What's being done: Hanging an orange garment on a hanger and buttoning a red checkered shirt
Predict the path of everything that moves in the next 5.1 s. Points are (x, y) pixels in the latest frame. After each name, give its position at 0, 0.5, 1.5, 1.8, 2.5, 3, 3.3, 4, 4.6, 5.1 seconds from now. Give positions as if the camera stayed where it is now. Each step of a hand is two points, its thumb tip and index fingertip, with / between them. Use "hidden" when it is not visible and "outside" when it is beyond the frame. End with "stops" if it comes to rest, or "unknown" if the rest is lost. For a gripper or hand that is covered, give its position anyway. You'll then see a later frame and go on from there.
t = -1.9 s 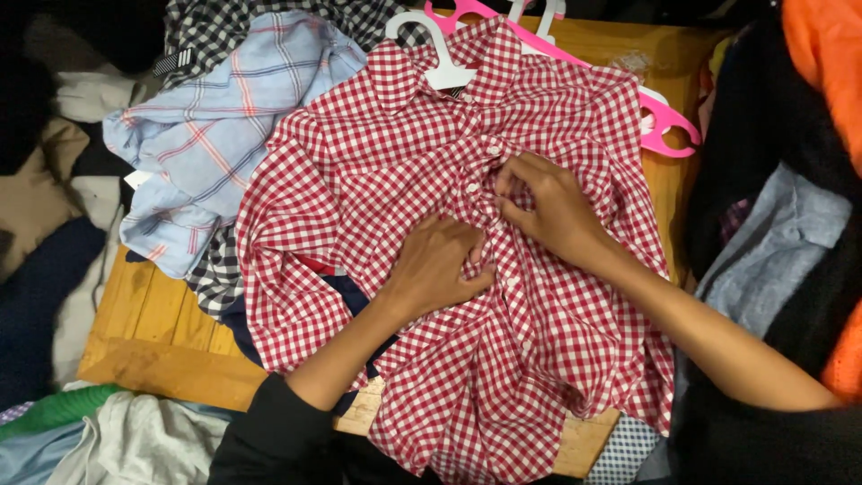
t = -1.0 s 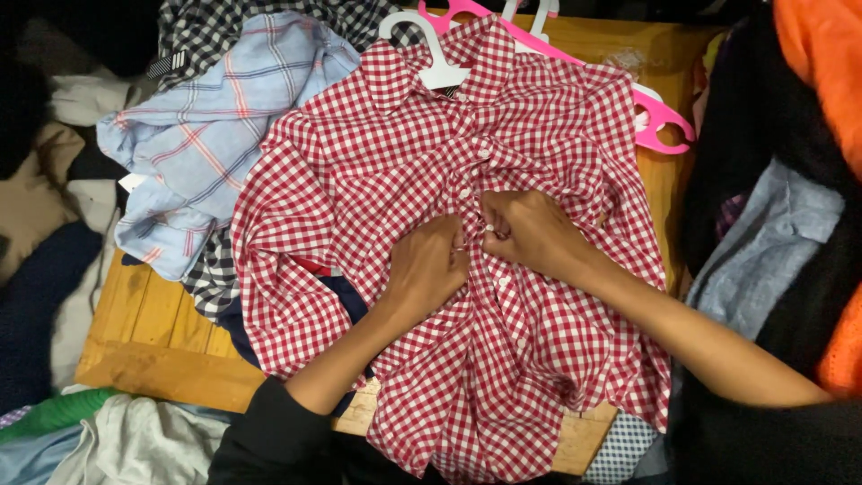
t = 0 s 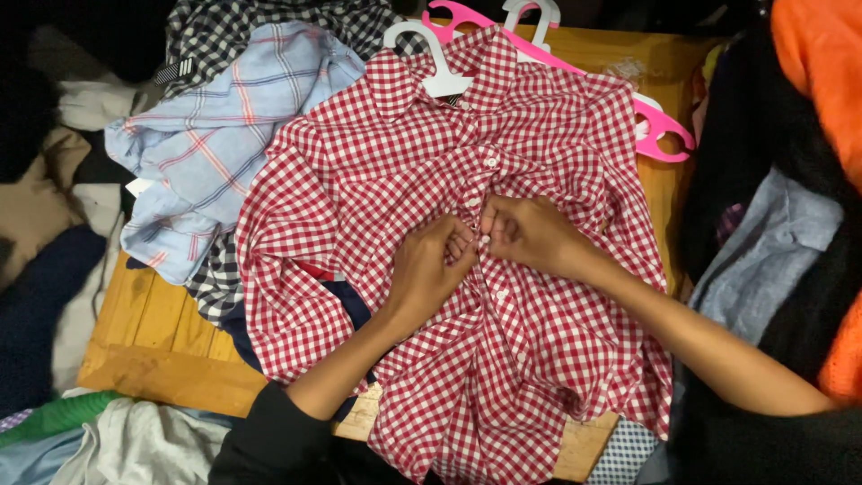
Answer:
left hand: (471, 251)/(467, 246) (482, 265)/(476, 261) (475, 252)/(479, 241) (478, 245)/(477, 230) (474, 245)/(476, 236) (473, 244)/(476, 237) (470, 243)/(475, 234) (470, 244)/(471, 235) (470, 250)/(466, 244) (477, 242)/(476, 236)
right hand: (495, 250)/(491, 238) (491, 261)/(493, 253) (493, 238)/(480, 233) (490, 237)/(478, 223) (483, 249)/(476, 230) (487, 242)/(475, 232) (487, 239)/(479, 234) (490, 230)/(480, 231) (488, 234)/(478, 235) (493, 221)/(483, 218)

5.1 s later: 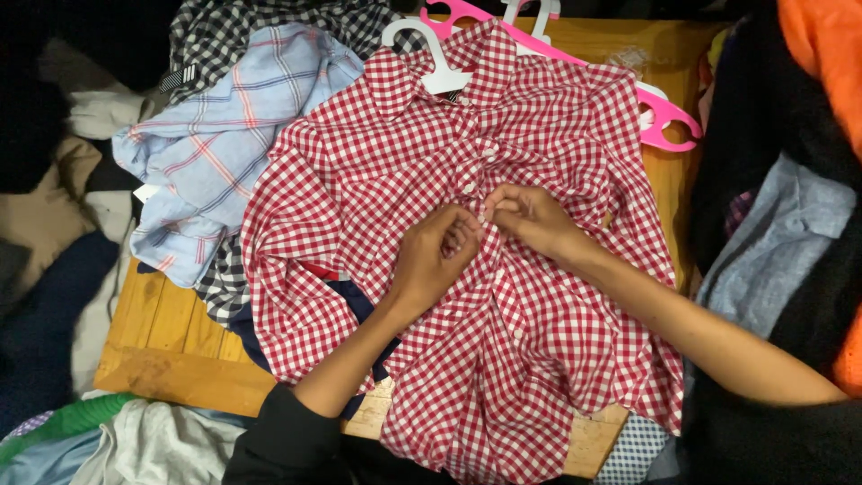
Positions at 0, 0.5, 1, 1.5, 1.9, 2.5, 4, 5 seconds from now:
left hand: (479, 238)/(478, 232) (481, 257)/(481, 245) (448, 237)/(464, 227) (476, 243)/(469, 236) (477, 247)/(471, 239) (488, 253)/(488, 245) (485, 250)/(485, 242) (476, 244)/(480, 233)
right hand: (495, 216)/(485, 214) (511, 195)/(501, 179) (509, 256)/(501, 250) (496, 258)/(502, 253) (497, 249)/(492, 248) (496, 244)/(493, 245) (496, 250)/(488, 240) (493, 239)/(484, 237)

